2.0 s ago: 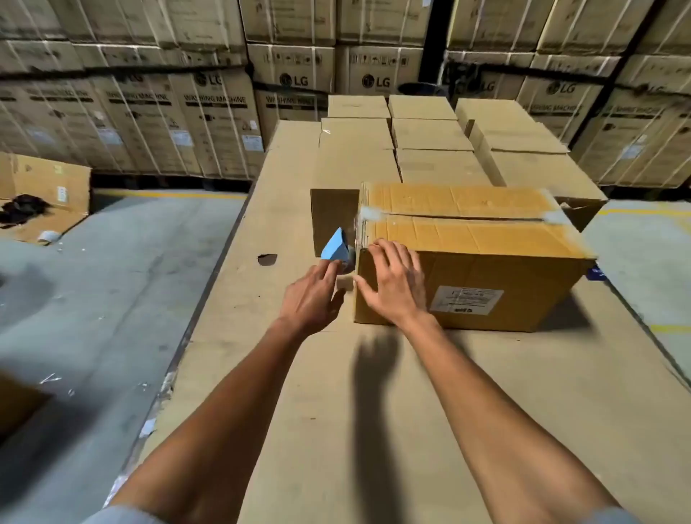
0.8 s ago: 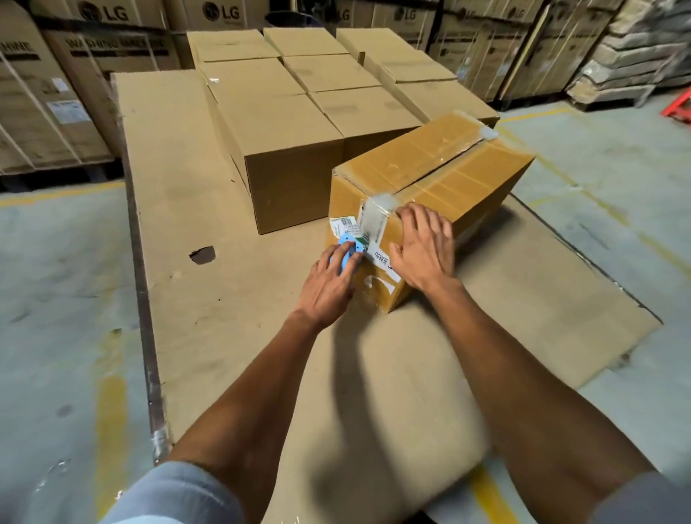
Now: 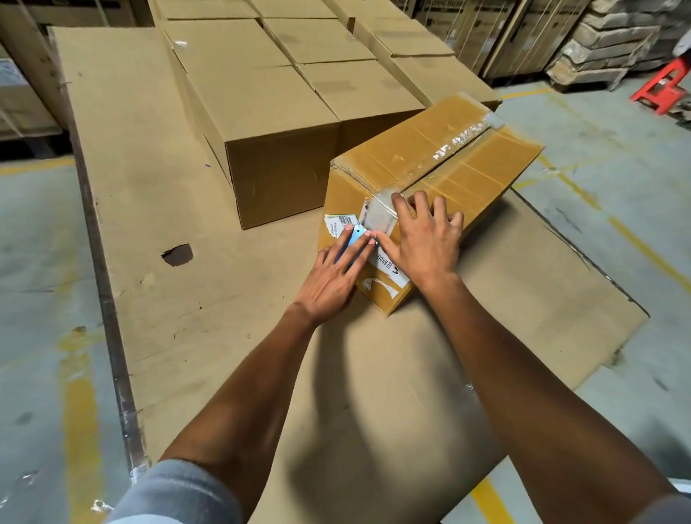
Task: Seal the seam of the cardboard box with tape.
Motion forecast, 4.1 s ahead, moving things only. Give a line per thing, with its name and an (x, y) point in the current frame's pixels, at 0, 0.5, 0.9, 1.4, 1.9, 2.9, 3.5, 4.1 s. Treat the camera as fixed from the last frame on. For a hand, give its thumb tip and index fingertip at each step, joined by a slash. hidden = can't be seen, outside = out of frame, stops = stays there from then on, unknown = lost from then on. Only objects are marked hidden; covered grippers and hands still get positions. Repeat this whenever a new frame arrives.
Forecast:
blue tape dispenser with tape roll: (355, 241) (355, 247) (353, 248) (354, 246) (345, 257) (374, 261) (363, 285) (336, 286)
left hand: (348, 281)/(366, 238) (349, 278)/(367, 241) (338, 271)/(365, 240) (356, 273)/(367, 235) (336, 293)/(358, 253) (366, 288)/(365, 240) (378, 305)/(344, 246) (312, 312)/(334, 271)
right hand: (379, 230)/(406, 196) (379, 247)/(397, 190) (376, 248)/(397, 189) (374, 240)/(388, 185) (375, 246)/(389, 187) (373, 267)/(348, 205) (345, 238)/(352, 205) (331, 257)/(342, 262)

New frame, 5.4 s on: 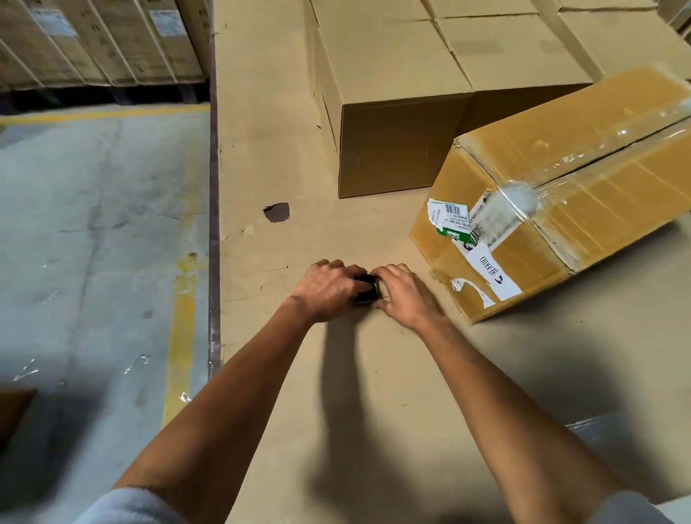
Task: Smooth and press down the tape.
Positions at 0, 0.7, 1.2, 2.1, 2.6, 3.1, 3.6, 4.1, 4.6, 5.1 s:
yellow-brown cardboard box: (567, 192) (567, 192) (572, 191) (576, 193) (584, 215) (579, 224) (572, 216) stops
blue tape dispenser with tape roll: (362, 290) (355, 288) (354, 305) stops
left hand: (365, 294)/(376, 284) (371, 291)/(379, 261) (506, 236)/(496, 187) (515, 212)/(520, 180) (582, 271)/(562, 248) (621, 291)/(583, 257) (579, 299)/(575, 246) (590, 287)/(576, 249) (595, 293)/(583, 252) (583, 302)/(607, 254)
right hand: (374, 305)/(374, 275) (402, 268)/(393, 243) (520, 192)/(529, 159) (521, 219)/(533, 179) (601, 290)/(589, 242) (615, 300)/(621, 262) (589, 307)/(621, 261) (617, 296)/(625, 260) (613, 304)/(631, 262) (604, 304)/(635, 260)

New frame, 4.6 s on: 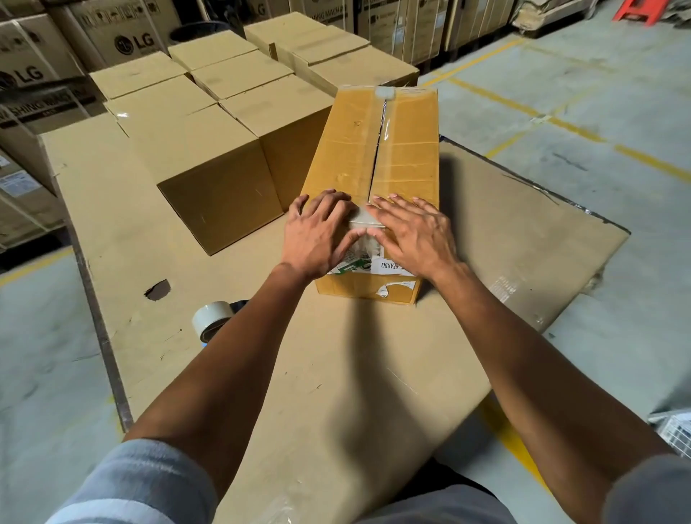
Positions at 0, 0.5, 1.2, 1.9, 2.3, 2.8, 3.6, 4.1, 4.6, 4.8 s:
left hand: (361, 227)/(348, 205) (360, 236)/(359, 200) (362, 223)/(359, 201) (364, 240)/(355, 203) (359, 230)/(353, 202) (356, 227)/(354, 204) (369, 208)/(352, 172) (371, 197)/(359, 175) (369, 204)/(357, 176) (368, 198)/(357, 173)
right hand: (371, 227)/(373, 198) (371, 230)/(376, 195) (378, 224)/(375, 198) (369, 233)/(374, 198) (363, 237)/(374, 199) (366, 225)/(373, 198) (374, 212)/(395, 168) (381, 198)/(389, 174) (375, 205)/(384, 179) (381, 202)/(383, 177)

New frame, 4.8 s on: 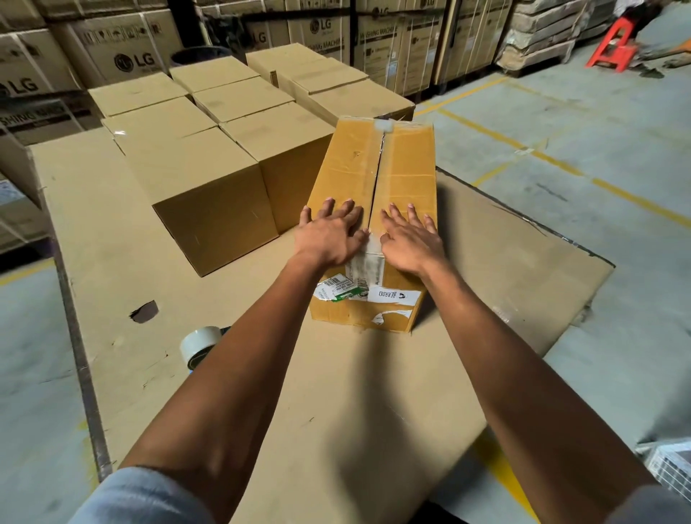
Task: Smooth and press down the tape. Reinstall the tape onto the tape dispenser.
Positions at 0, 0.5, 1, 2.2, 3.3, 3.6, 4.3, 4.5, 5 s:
yellow-brown cardboard box: (374, 218) (374, 218) (374, 219) (354, 213) (326, 209) (319, 207) (336, 196) stops
blue tape dispenser with tape roll: (202, 346) (202, 346) (202, 346) (202, 346) (202, 346) (202, 346) (202, 346) (221, 343) (229, 345)
left hand: (369, 227)/(359, 202) (369, 229)/(356, 201) (360, 236)/(355, 205) (322, 244)/(317, 222) (313, 246)/(332, 196) (302, 238)/(314, 185) (233, 333)/(219, 290) (206, 358)/(190, 326) (224, 359)/(196, 326)
right hand: (382, 232)/(384, 207) (372, 232)/(382, 209) (370, 237)/(376, 210) (358, 244)/(363, 228) (365, 208)/(345, 178) (353, 208)/(332, 174) (286, 292)/(268, 285) (259, 320)/(254, 319) (229, 328)/(237, 331)

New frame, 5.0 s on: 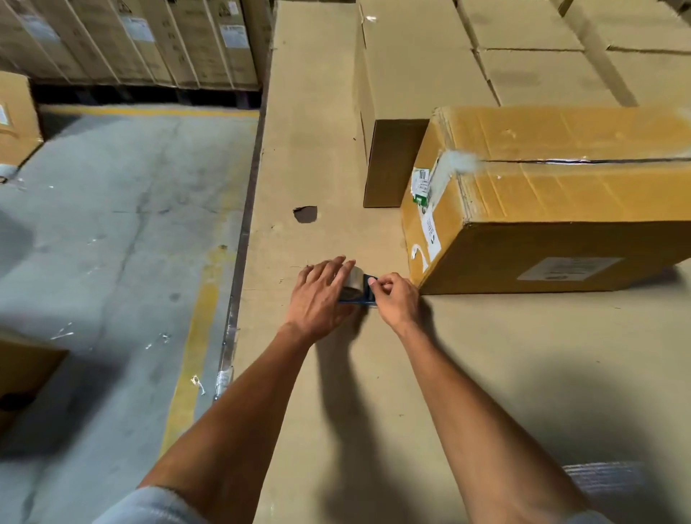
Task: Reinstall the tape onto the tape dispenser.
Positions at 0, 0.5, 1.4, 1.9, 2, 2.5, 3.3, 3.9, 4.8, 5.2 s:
blue tape dispenser with tape roll: (355, 287) (359, 288) (359, 287) (359, 286) (360, 287) (359, 289) (362, 293) stops
left hand: (354, 307)/(346, 261) (352, 297)/(347, 262) (348, 295)/(346, 261) (357, 296)/(347, 261) (359, 300)/(348, 261) (358, 299)/(346, 266) (358, 297)/(350, 278) (362, 302)/(353, 282) (355, 315)/(361, 289) (357, 313)/(358, 296)
right hand: (371, 281)/(376, 286) (377, 290)/(386, 294) (384, 293)/(382, 299) (380, 287)/(382, 293) (379, 290)/(385, 287) (371, 312)/(376, 283) (371, 309)/(375, 283) (381, 310)/(377, 292) (370, 322)/(372, 290) (372, 317)/(379, 287)

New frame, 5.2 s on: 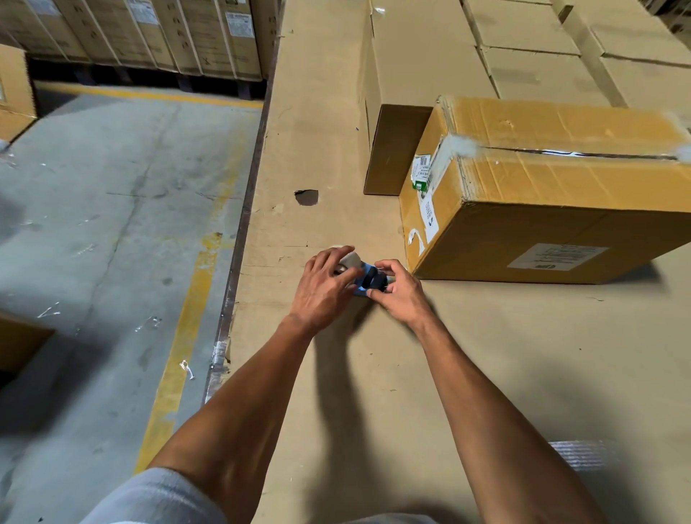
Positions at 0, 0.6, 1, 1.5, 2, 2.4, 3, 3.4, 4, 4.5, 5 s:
left hand: (354, 290)/(356, 274) (353, 284)/(355, 275) (354, 289)/(354, 283) (357, 293)/(353, 280) (358, 296)/(355, 275) (362, 290)/(355, 251) (351, 284)/(341, 250) (352, 289)/(345, 253) (363, 288)/(344, 254) (367, 290)/(361, 266) (366, 289)/(359, 264)
right hand: (368, 295)/(376, 266) (365, 295)/(373, 267) (365, 295)/(371, 271) (374, 282)/(373, 266) (369, 277)/(371, 268) (367, 278)/(370, 272) (369, 277)/(373, 278) (359, 279)/(373, 282) (369, 277)/(373, 277) (370, 275)/(380, 284) (375, 280)/(381, 281)

